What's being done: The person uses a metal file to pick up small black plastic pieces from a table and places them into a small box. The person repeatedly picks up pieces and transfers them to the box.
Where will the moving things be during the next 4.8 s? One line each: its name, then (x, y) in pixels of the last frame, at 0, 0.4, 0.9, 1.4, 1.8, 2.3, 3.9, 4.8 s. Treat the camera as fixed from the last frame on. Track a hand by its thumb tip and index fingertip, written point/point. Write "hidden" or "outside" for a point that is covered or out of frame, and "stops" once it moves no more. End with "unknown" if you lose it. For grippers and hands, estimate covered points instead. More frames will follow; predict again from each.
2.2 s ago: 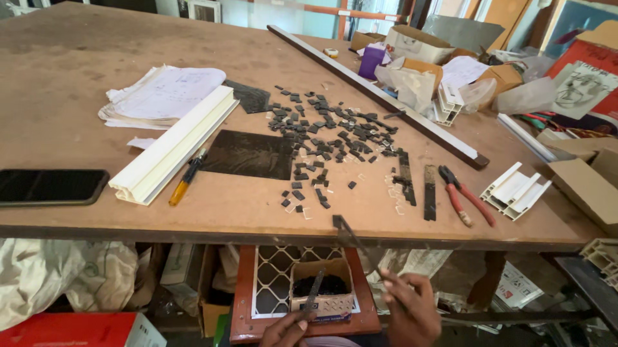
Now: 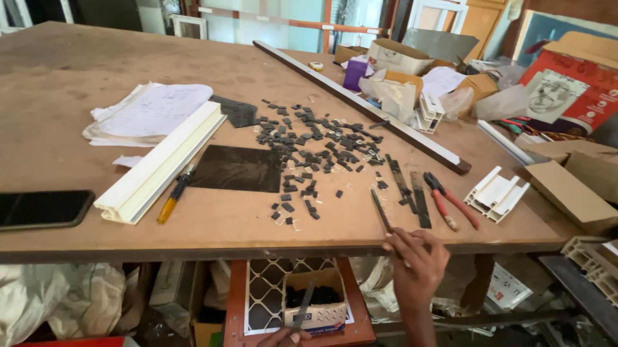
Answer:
long thin metal file: (384, 218) (348, 206) (326, 171) (353, 180) (350, 189) (356, 231) (322, 176) (360, 216)
black square plastic piece: hidden hidden hidden (323, 169) (322, 180) (326, 197) stops
right hand: (387, 243)/(390, 231) (359, 218)/(359, 210) (328, 171)/(325, 163) (365, 186)/(361, 177) (361, 200)/(359, 191) (384, 264)/(385, 249) (333, 182)/(332, 176) (382, 234)/(377, 223)

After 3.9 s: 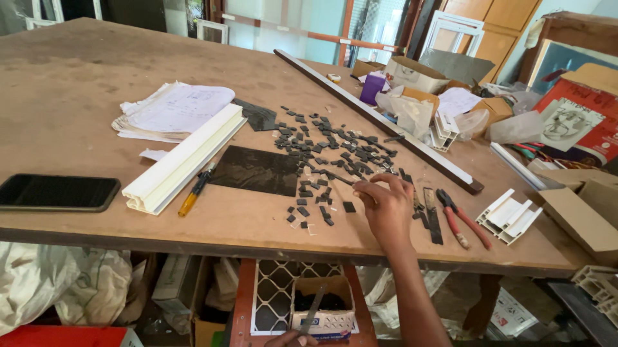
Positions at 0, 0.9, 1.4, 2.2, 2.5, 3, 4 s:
long thin metal file: (348, 182) (383, 224) (381, 234) (383, 259) (372, 246) (400, 227) (389, 265)
black square plastic piece: (350, 206) (350, 206) (350, 211) (335, 235) (334, 235) hidden hidden
small black plastic piece: hidden (363, 205) (366, 212) (366, 212) (366, 212) (366, 212) (341, 238)
right hand: (359, 190)/(358, 183) (403, 243)/(400, 232) (401, 264)/(406, 250) (421, 286)/(422, 273) (404, 272)/(406, 258) (427, 253)/(432, 243) (426, 284)/(426, 275)

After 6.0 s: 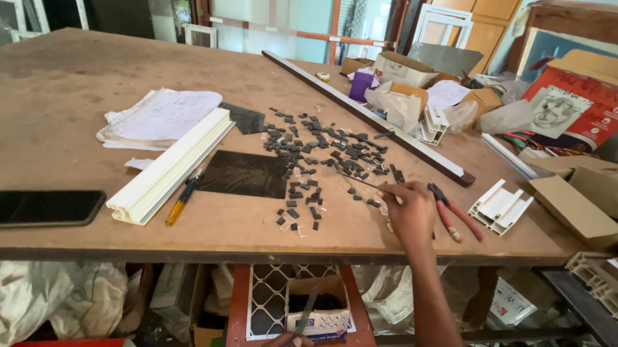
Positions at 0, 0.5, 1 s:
long thin metal file: (369, 185) (373, 189) (365, 198)
small black plastic piece: (341, 171) (342, 179) (329, 190)
right hand: (383, 191)/(383, 183) (388, 196)/(389, 188) (383, 209)/(384, 199)

